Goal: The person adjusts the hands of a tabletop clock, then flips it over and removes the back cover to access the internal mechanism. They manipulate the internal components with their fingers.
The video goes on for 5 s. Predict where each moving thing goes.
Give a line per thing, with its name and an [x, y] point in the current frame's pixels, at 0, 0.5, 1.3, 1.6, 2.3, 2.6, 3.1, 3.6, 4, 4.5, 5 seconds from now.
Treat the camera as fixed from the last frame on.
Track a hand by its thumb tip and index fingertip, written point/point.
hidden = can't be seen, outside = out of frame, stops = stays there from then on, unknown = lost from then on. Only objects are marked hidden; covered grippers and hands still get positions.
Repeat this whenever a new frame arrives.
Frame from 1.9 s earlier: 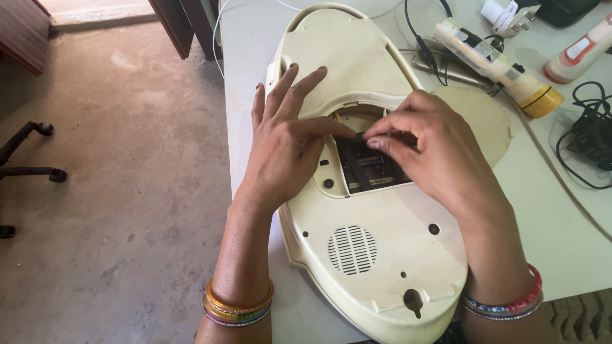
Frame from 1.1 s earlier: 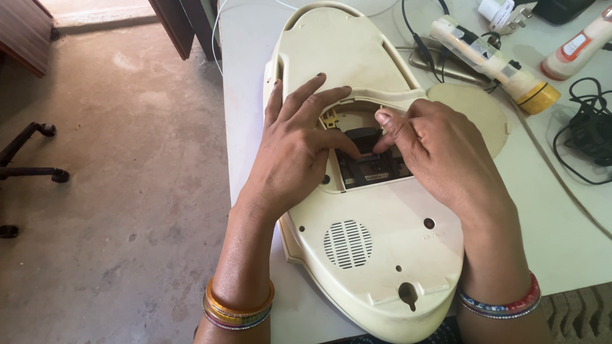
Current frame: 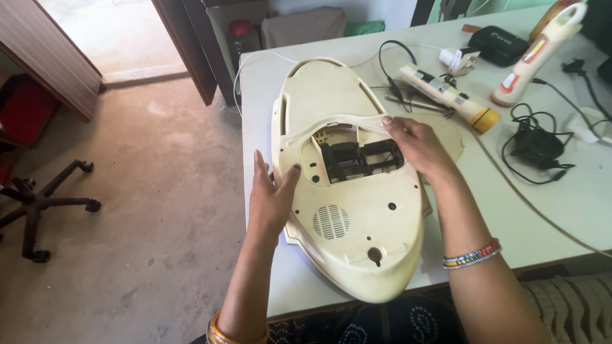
cream oval clock: [349, 172] [349, 183] [361, 210] [356, 210] [362, 202] [361, 202] [360, 193] [359, 200] [352, 190] [346, 186] [346, 201]
left hand: [297, 168]/[254, 152] [309, 187]/[261, 153] [302, 185]/[311, 128] [301, 183]/[310, 130] [309, 176]/[318, 131] [309, 175]/[318, 133] [314, 167]/[324, 132] [273, 223]/[255, 189] [259, 216]/[238, 194] [334, 226]/[301, 193] [380, 276]/[374, 238]
right hand: [386, 121]/[389, 123] [385, 146]/[389, 133] [417, 236]/[405, 219] [420, 244]/[408, 229] [424, 242]/[420, 226] [429, 240]/[432, 212] [385, 157]/[397, 129] [417, 118]/[435, 96] [424, 107]/[433, 109] [370, 128]/[380, 108] [329, 164]/[328, 135]

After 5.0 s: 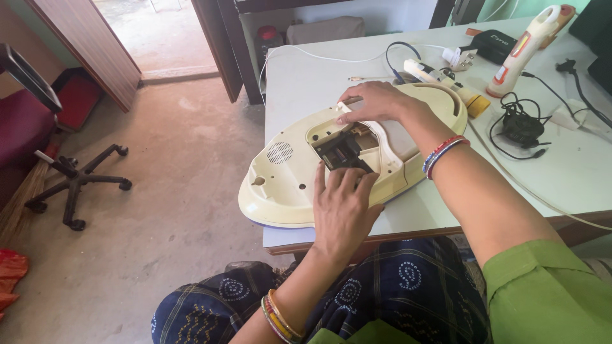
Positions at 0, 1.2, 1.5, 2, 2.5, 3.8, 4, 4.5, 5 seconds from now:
left hand: [379, 208]/[375, 172] [345, 215]/[346, 182] [340, 186]/[335, 165] [328, 126]/[324, 108] [322, 144]/[325, 107] [321, 129]/[325, 118] [325, 139]/[324, 119] [331, 139]/[330, 130] [331, 145]/[331, 136]
right hand: [341, 125]/[342, 103] [354, 124]/[362, 108] [352, 122]/[361, 106] [352, 116]/[357, 98] [350, 115]/[354, 96] [351, 132]/[348, 124] [362, 137]/[362, 124] [360, 139]/[364, 127] [363, 146]/[364, 126]

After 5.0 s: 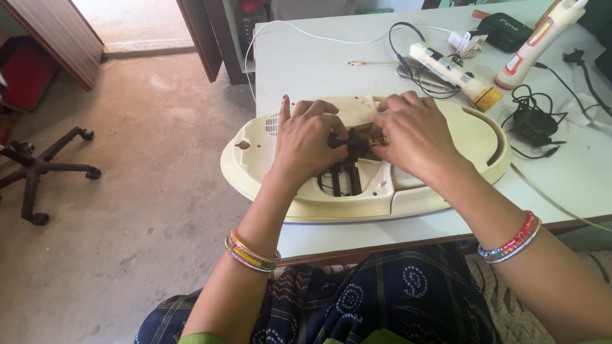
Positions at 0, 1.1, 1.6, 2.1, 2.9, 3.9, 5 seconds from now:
cream oval clock: [367, 159] [367, 157] [369, 158] [368, 159] [370, 160] [380, 164] [379, 160]
left hand: [341, 151]/[341, 140] [327, 152]/[330, 143] [328, 147]/[330, 137] [328, 142]/[333, 125] [325, 149]/[337, 130] [335, 158]/[322, 146] [335, 159]/[320, 142]
right hand: [376, 151]/[378, 128] [365, 153]/[364, 143] [363, 144]/[362, 135] [355, 139]/[354, 129] [351, 159]/[351, 152] [356, 148]/[354, 142] [380, 161]/[356, 159]

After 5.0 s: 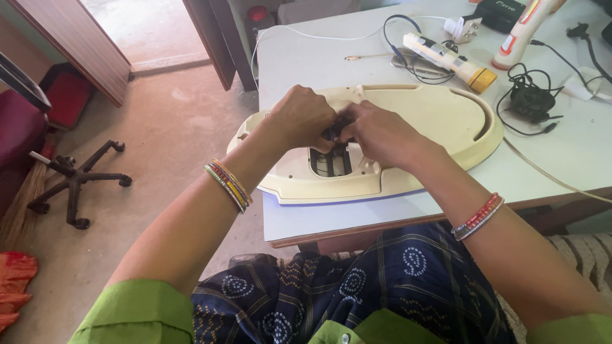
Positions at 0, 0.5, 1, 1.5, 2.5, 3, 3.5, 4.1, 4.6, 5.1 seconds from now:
cream oval clock: [366, 144] [367, 143] [366, 143] [363, 144] [363, 146] [360, 146] [363, 145] [359, 147] [362, 158] [362, 158]
small blue battery: hidden hidden hidden hidden hidden hidden hidden [329, 116] [330, 101] [289, 136]
left hand: [325, 146]/[309, 130] [325, 149]/[310, 130] [323, 137]/[312, 127] [315, 124]/[323, 121] [320, 120]/[324, 123] [318, 119]/[322, 115] [314, 121]/[325, 119] [308, 119]/[323, 107] [309, 117]/[312, 95] [281, 145]/[268, 117]
right hand: [366, 145]/[344, 144] [363, 146]/[345, 146] [362, 144]/[341, 145] [360, 128]/[339, 120] [359, 130]/[344, 131] [350, 131]/[338, 123] [333, 126]/[339, 119] [331, 114]/[337, 113] [351, 92]/[337, 79] [312, 136]/[304, 111]

